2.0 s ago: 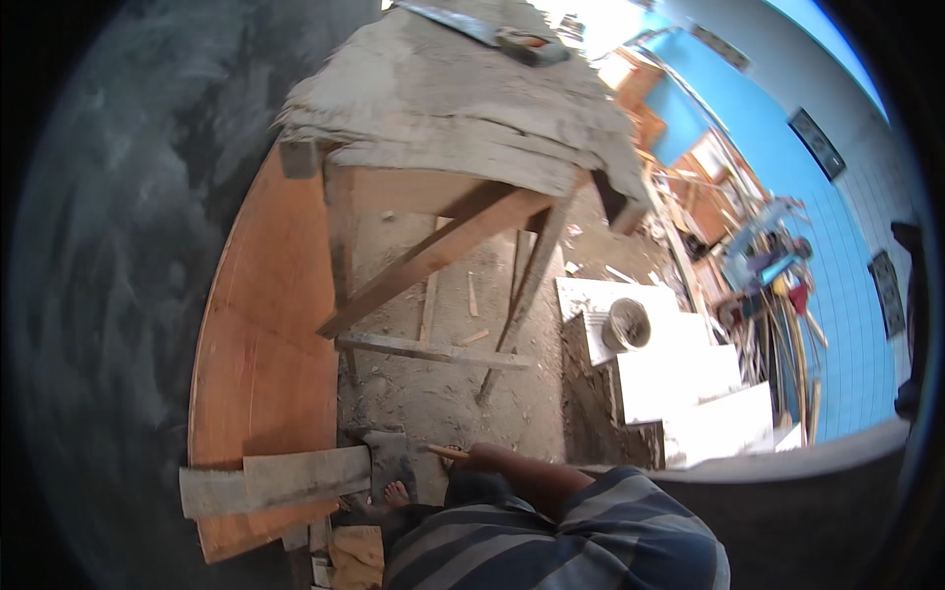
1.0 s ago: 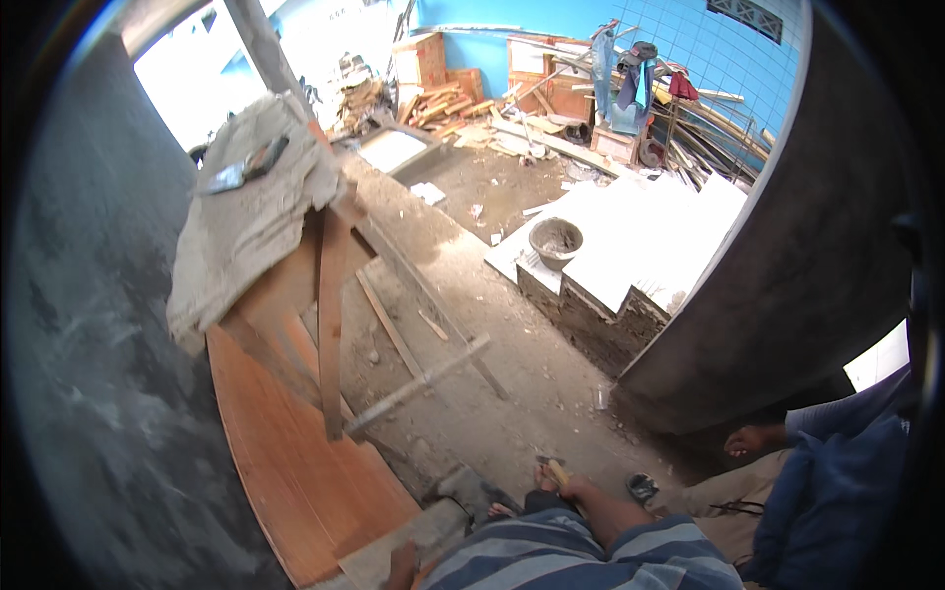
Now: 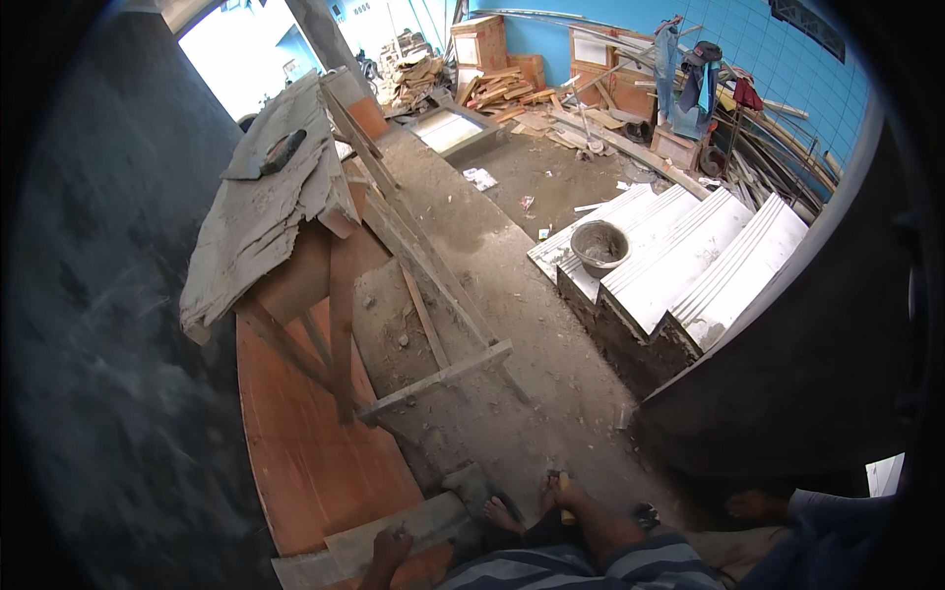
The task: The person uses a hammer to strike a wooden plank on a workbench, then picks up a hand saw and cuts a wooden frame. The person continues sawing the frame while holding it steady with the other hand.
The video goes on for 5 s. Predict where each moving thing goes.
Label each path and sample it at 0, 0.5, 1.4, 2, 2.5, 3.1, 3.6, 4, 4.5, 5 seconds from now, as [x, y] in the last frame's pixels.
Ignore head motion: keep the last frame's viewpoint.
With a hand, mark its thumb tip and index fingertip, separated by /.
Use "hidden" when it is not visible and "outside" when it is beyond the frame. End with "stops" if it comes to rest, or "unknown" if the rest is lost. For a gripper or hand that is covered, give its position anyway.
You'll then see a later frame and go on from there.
wooden-handled hammer: [557, 485] [536, 482] [501, 440] stops
hand saw: [266, 159] [266, 159] [266, 159] [266, 159] [266, 159] [266, 159] [266, 194] [249, 219] [366, 213] [550, 425]
left hand: [413, 534]/[405, 530] [418, 430]/[404, 425] [420, 384]/[409, 388] [421, 487]/[420, 495] [447, 574]/[453, 582] [446, 582]/[447, 589] [427, 568]/[426, 568] [413, 555]/[415, 561] [413, 534]/[418, 542] [414, 470]/[423, 455]
right hand: [549, 491]/[563, 493] [529, 495]/[547, 474] [521, 455]/[528, 451] [459, 219]/[459, 224] [267, 140]/[277, 119] [281, 144]/[306, 136] [276, 193]/[299, 177] [253, 198]/[253, 191] [452, 313]/[484, 235] [565, 474]/[578, 453]

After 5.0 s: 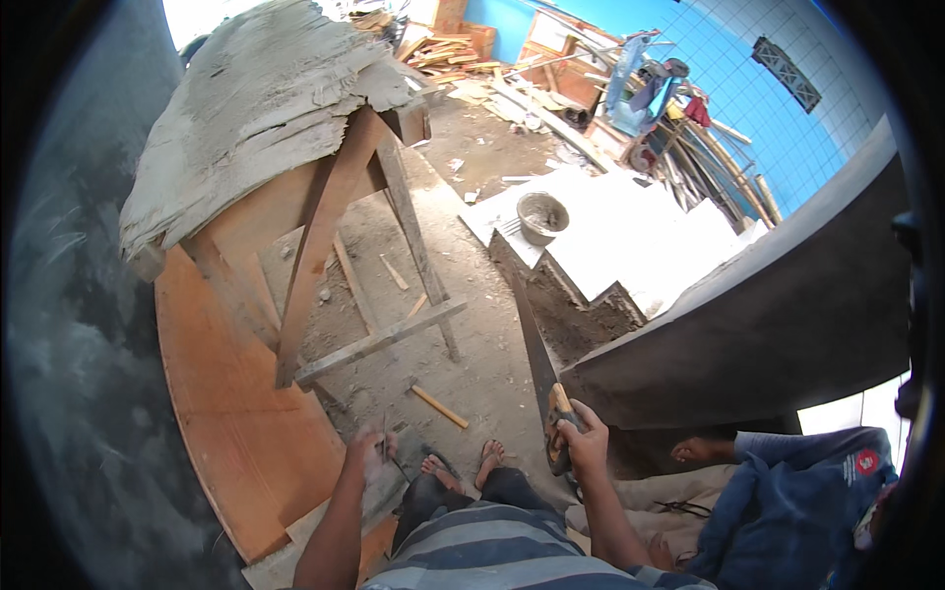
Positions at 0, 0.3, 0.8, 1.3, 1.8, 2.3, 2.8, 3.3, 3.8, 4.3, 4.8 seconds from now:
hand saw: [543, 376] [528, 374] [499, 349] [460, 323] [453, 319] [470, 354] [469, 359] [462, 344] [456, 335] [458, 325] [467, 363]
left hand: [380, 436]/[385, 419] [377, 388]/[385, 367] [391, 371]/[378, 381] [434, 310]/[413, 310] [434, 300]/[415, 297] [435, 298]/[414, 294] [431, 295]/[411, 295] [430, 305]/[406, 298] [427, 314]/[399, 307] stops
right hand: [560, 423]/[567, 402] [550, 420]/[552, 401] [521, 406]/[527, 381] [481, 382]/[486, 364] [474, 380]/[479, 364] [492, 411]/[497, 395] [488, 412]/[495, 396] [483, 395]/[488, 378] [477, 386]/[481, 370] [476, 379]/[482, 362] [490, 419]/[495, 403]

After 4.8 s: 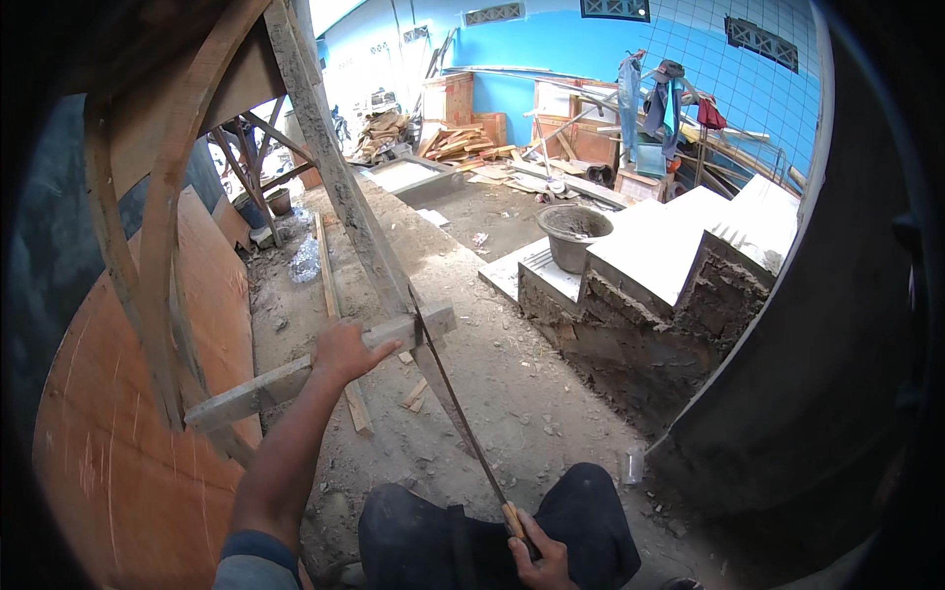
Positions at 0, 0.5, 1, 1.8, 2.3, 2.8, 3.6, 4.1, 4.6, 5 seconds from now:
hand saw: [467, 431] [426, 325] [439, 348] [443, 365] [478, 427] [481, 441] [424, 318] [436, 341] [460, 389] [469, 407]
right hand: [517, 538]/[526, 508] [473, 437]/[482, 404] [492, 458]/[497, 424] [495, 474]/[502, 439] [540, 545]/[547, 515] [540, 555]/[546, 527] [472, 423]/[475, 392] [496, 454]/[497, 421] [515, 492]/[517, 461] [535, 521]/[534, 488]

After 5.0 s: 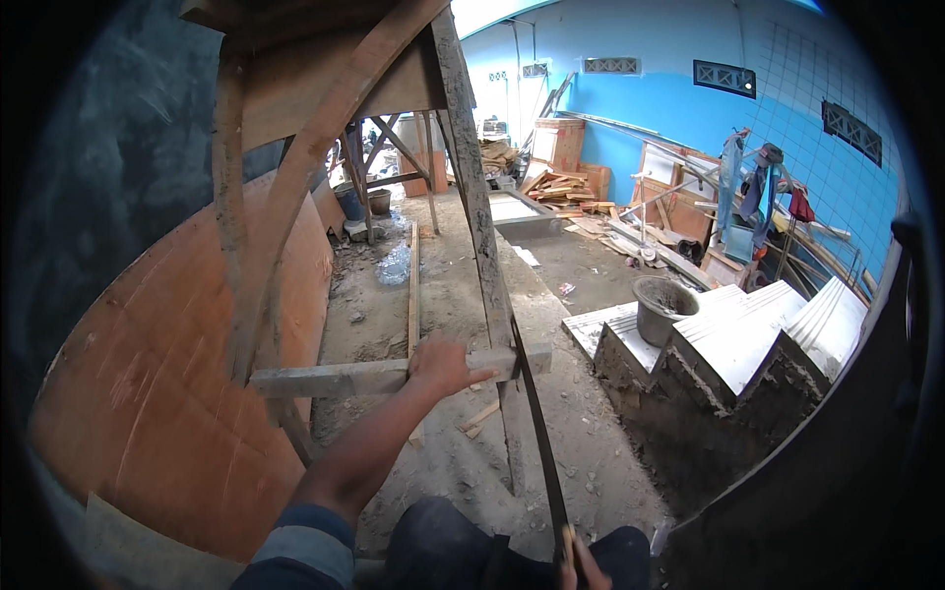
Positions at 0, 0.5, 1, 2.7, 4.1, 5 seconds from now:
hand saw: [543, 445] [536, 428] [526, 369] [531, 402] [523, 366] [544, 458]
right hand: [569, 562]/[579, 532] [557, 537]/[568, 510] [543, 473]/[555, 445] [546, 506]/[561, 478] [544, 476]/[555, 449] [572, 562]/[580, 535]

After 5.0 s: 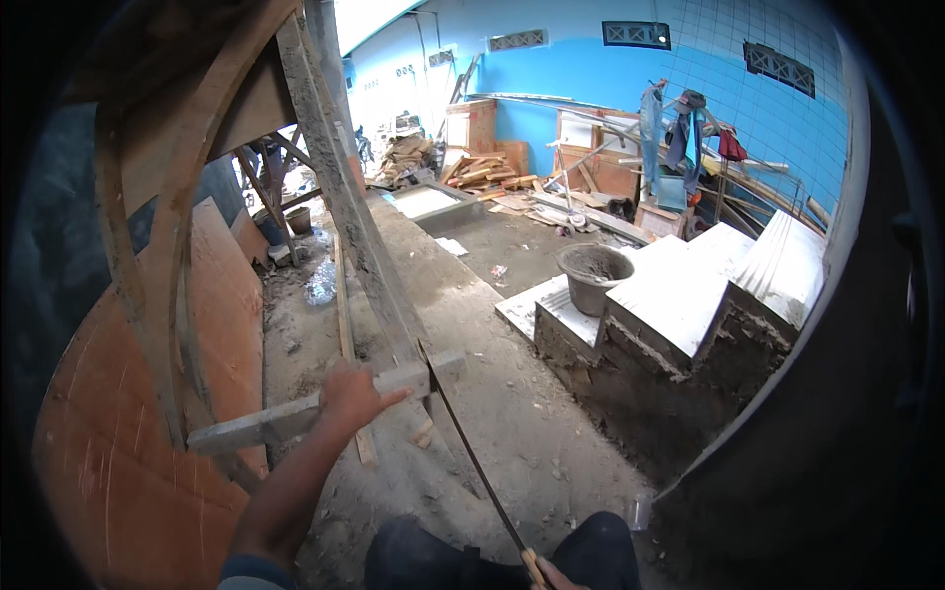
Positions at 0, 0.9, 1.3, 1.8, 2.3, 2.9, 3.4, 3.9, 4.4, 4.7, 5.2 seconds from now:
hand saw: [481, 472] [432, 369] [460, 423] [470, 451] [477, 468] [469, 444] [475, 454] [472, 457] [469, 451] [437, 376] [503, 469]
right hand: [537, 573]/[539, 545] [473, 473]/[479, 444] [509, 530]/[516, 500] [521, 553]/[525, 524] [531, 566]/[535, 540] [511, 537]/[515, 507] [519, 554]/[526, 525] [520, 557]/[525, 529] [512, 546]/[519, 518] [478, 477]/[484, 452] [501, 518]/[510, 504]

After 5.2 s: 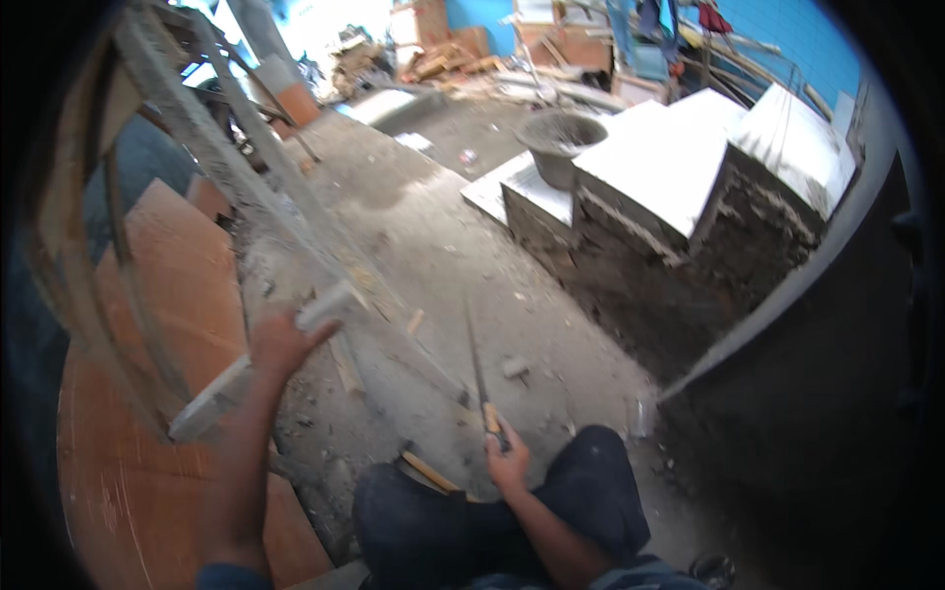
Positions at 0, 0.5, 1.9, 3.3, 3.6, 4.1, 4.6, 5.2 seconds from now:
wooden-handled hammer: [430, 472] [430, 472] [423, 482] [373, 470] [363, 472] [388, 472] [365, 464] [405, 489]
hand saw: [481, 381] [478, 408] stops
small wooden block: [514, 367] [515, 365] [406, 473] [393, 458] [389, 461] [391, 461] [388, 462] [380, 466]
left hand: [335, 326]/[295, 321] [336, 328]/[295, 322] [403, 490]/[396, 466] [397, 469]/[384, 459] [391, 476]/[381, 464] [391, 474]/[379, 462] [390, 476]/[374, 453] [383, 479]/[372, 458]
right hand: [489, 435]/[498, 418] [498, 397]/[504, 388] [426, 470]/[433, 470] [409, 482]/[421, 476] [402, 487]/[399, 470] [411, 485]/[413, 468] [401, 476]/[406, 463] [428, 501]/[438, 492]

